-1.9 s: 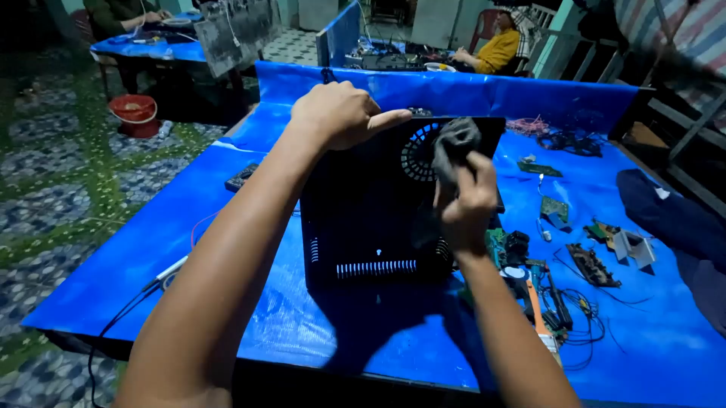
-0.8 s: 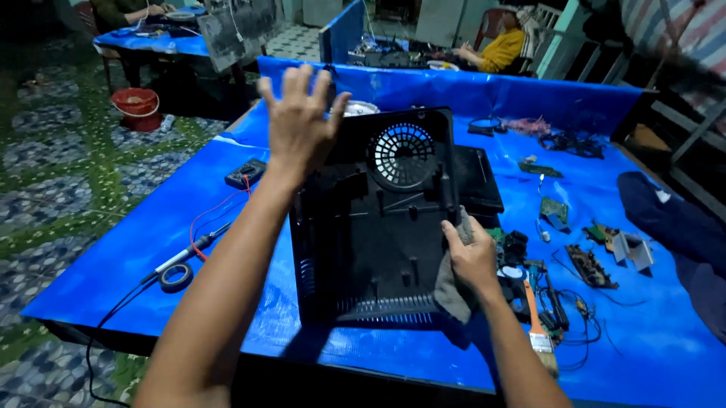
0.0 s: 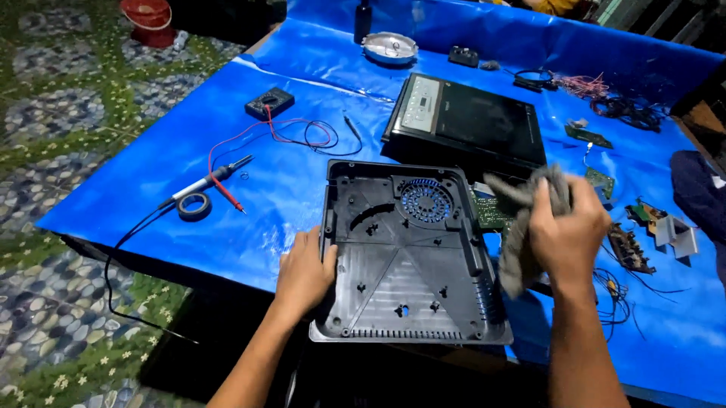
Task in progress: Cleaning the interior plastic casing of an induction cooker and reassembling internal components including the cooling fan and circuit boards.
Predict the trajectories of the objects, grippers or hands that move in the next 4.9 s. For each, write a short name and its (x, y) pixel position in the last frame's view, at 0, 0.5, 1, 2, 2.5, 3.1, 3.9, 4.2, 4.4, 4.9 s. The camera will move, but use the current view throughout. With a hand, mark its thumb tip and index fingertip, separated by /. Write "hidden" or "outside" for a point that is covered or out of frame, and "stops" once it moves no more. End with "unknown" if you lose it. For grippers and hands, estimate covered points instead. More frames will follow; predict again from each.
grey cleaning cloth: (526, 221) (344, 170) (347, 178) (359, 192) (361, 185) (363, 186) (362, 188) (359, 193) (352, 193) (348, 197)
left hand: (336, 248)/(321, 230) (337, 259)/(314, 232) (331, 252)/(316, 229) (331, 266)/(320, 235) (338, 263)/(320, 234) (336, 265)/(321, 235) (330, 269)/(323, 235) (333, 267)/(322, 235) stops
right hand: (546, 181)/(550, 181) (346, 198)/(341, 180) (355, 201)/(348, 195) (361, 214)/(362, 208) (369, 194)/(378, 189) (368, 196)/(365, 184) (367, 203)/(358, 189) (368, 213)/(358, 203) (354, 217)/(350, 209) (351, 219)/(350, 203)

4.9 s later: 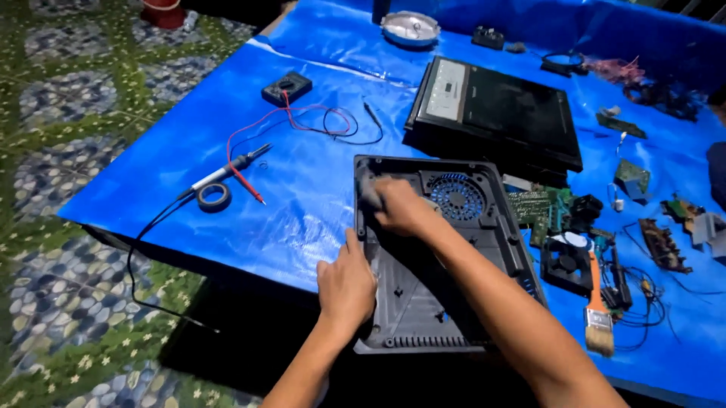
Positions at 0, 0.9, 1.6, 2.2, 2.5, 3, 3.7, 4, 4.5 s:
black plastic cooker bottom casing: (436, 247) (442, 261) (444, 249) (442, 245) (439, 238) (445, 243) stops
grey cleaning cloth: (371, 190) (403, 258) (390, 188) (384, 178) (377, 176) (414, 196) (421, 225) (421, 231) (424, 237)
left hand: (361, 263)/(345, 229) (364, 263)/(352, 235) (366, 258)/(354, 233) (366, 255)/(355, 230) (365, 253)/(354, 228) (367, 253)/(355, 229) stops
right hand: (374, 214)/(373, 196) (384, 275)/(390, 279) (402, 207)/(408, 201) (386, 192)/(391, 184) (391, 190)/(393, 186) (430, 202)/(417, 183) (435, 235)/(422, 220) (432, 241)/(412, 216) (427, 256)/(407, 236)

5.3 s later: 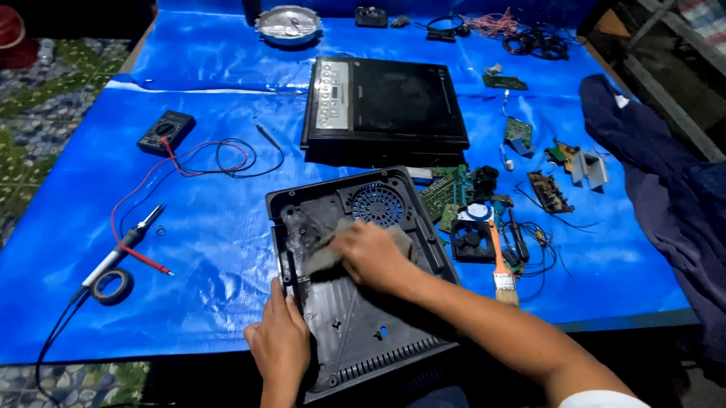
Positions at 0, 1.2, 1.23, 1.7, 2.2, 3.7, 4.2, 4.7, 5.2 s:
black plastic cooker bottom casing: (360, 272) (337, 279) (334, 281) (318, 285) (236, 299) (288, 285) (301, 292) stops
grey cleaning cloth: (346, 246) (540, 213) (540, 213) (540, 213) (540, 213) (540, 213) (531, 213) (440, 220) (287, 290)
left hand: (292, 301)/(275, 278) (258, 318)/(245, 299) (255, 318)/(242, 300) (228, 326)/(230, 313) (161, 402)/(163, 375) (219, 328)/(230, 320) (221, 331)/(244, 328) (219, 337)/(246, 344) (220, 337)/(246, 341)
right hand: (347, 253)/(332, 247) (433, 292)/(431, 273) (430, 292)/(429, 273) (409, 293)/(410, 276) (357, 312)/(352, 300) outside (533, 226)/(549, 209) (456, 217)/(460, 205) (282, 338)/(261, 297)

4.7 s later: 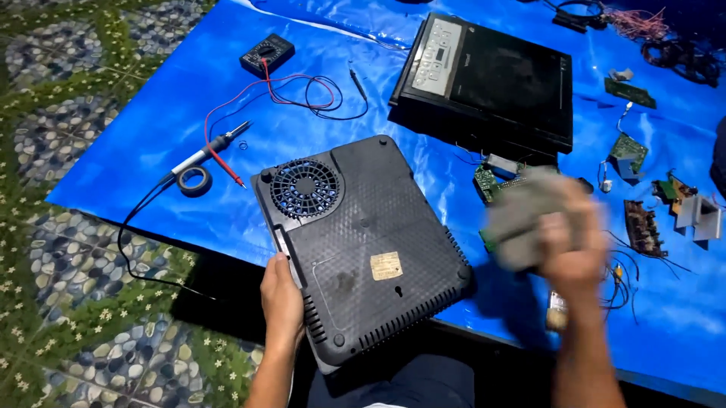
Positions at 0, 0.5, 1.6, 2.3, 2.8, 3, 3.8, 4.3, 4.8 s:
black plastic cooker bottom casing: (357, 243) (357, 244) (363, 245) (397, 237) (410, 258) (406, 262) (427, 252) (449, 239) (453, 245)
grey cleaning cloth: (528, 218) (352, 235) (340, 140) (367, 63) (550, 58) (567, 71) (650, 95) (611, 149) (572, 152)
left hand: (278, 257)/(298, 271) (277, 257)/(296, 269) (289, 264)/(304, 270) (288, 260)/(300, 244) (292, 284)/(312, 265) (282, 294)/(310, 283) (422, 159)/outside (531, 106)/(453, 135) (543, 98)/(462, 133)
right hand: (550, 219)/(556, 208) (337, 277)/(328, 233) (275, 149)/(271, 149) (379, 40)/(401, 79) (594, 39)/(560, 55) (603, 72)/(576, 41) outside/(653, 51) (627, 148)/(612, 145) (607, 142)/(597, 103)

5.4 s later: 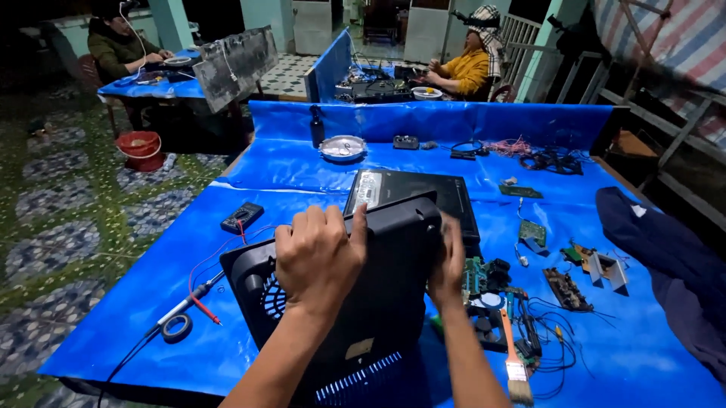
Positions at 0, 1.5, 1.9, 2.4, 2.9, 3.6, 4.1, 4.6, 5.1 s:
black plastic cooker bottom casing: (345, 299) (336, 295) (341, 295) (340, 287) (345, 278) (335, 282) (330, 281) (333, 255) (375, 258)
grey cleaning cloth: hidden (297, 228) (309, 209) (399, 184) (443, 208) (436, 220) (431, 230) (430, 198) (310, 216)
left hand: (363, 206)/(331, 235) (229, 296)/(211, 261) (273, 218)/(266, 244) (276, 213)/(267, 261) (279, 208)/(269, 250) (276, 211)/(269, 252) (273, 208)/(266, 236) (245, 217)/(255, 247) (282, 260)/(294, 241)
right hand: (446, 232)/(433, 212) (296, 250)/(290, 231) (306, 233)/(302, 216) (387, 212)/(379, 201) (445, 216)/(440, 207) (442, 252)/(431, 238) (427, 205)/(428, 194) (437, 174)/(426, 189) (306, 194)/(321, 194)

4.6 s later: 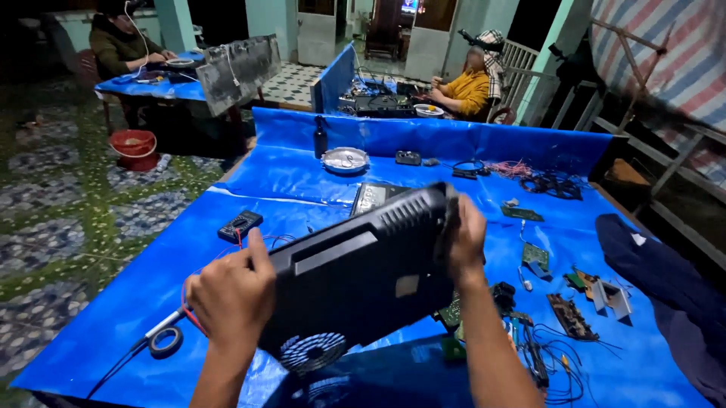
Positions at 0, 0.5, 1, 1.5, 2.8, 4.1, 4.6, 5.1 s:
black plastic cooker bottom casing: (346, 278) (394, 285) (407, 301) (393, 288) (346, 297) (328, 308) (336, 300) (341, 297)
grey cleaning cloth: (449, 221) (330, 238) (411, 213) (370, 206) (403, 231) (274, 256) (354, 227) (420, 200)
left hand: (254, 234)/(262, 265) (293, 282)/(304, 260) (311, 248)/(325, 279) (292, 251)/(309, 287) (138, 277)/(182, 244) (217, 261)/(249, 270) (227, 258)/(260, 266) (236, 256)/(265, 263)
right hand: (458, 197)/(444, 211) (327, 215)/(342, 215) (417, 208)/(413, 202) (377, 225)/(375, 207) (381, 228)/(389, 227) (283, 263)/(272, 251) (358, 229)/(351, 226) (433, 203)/(425, 199)

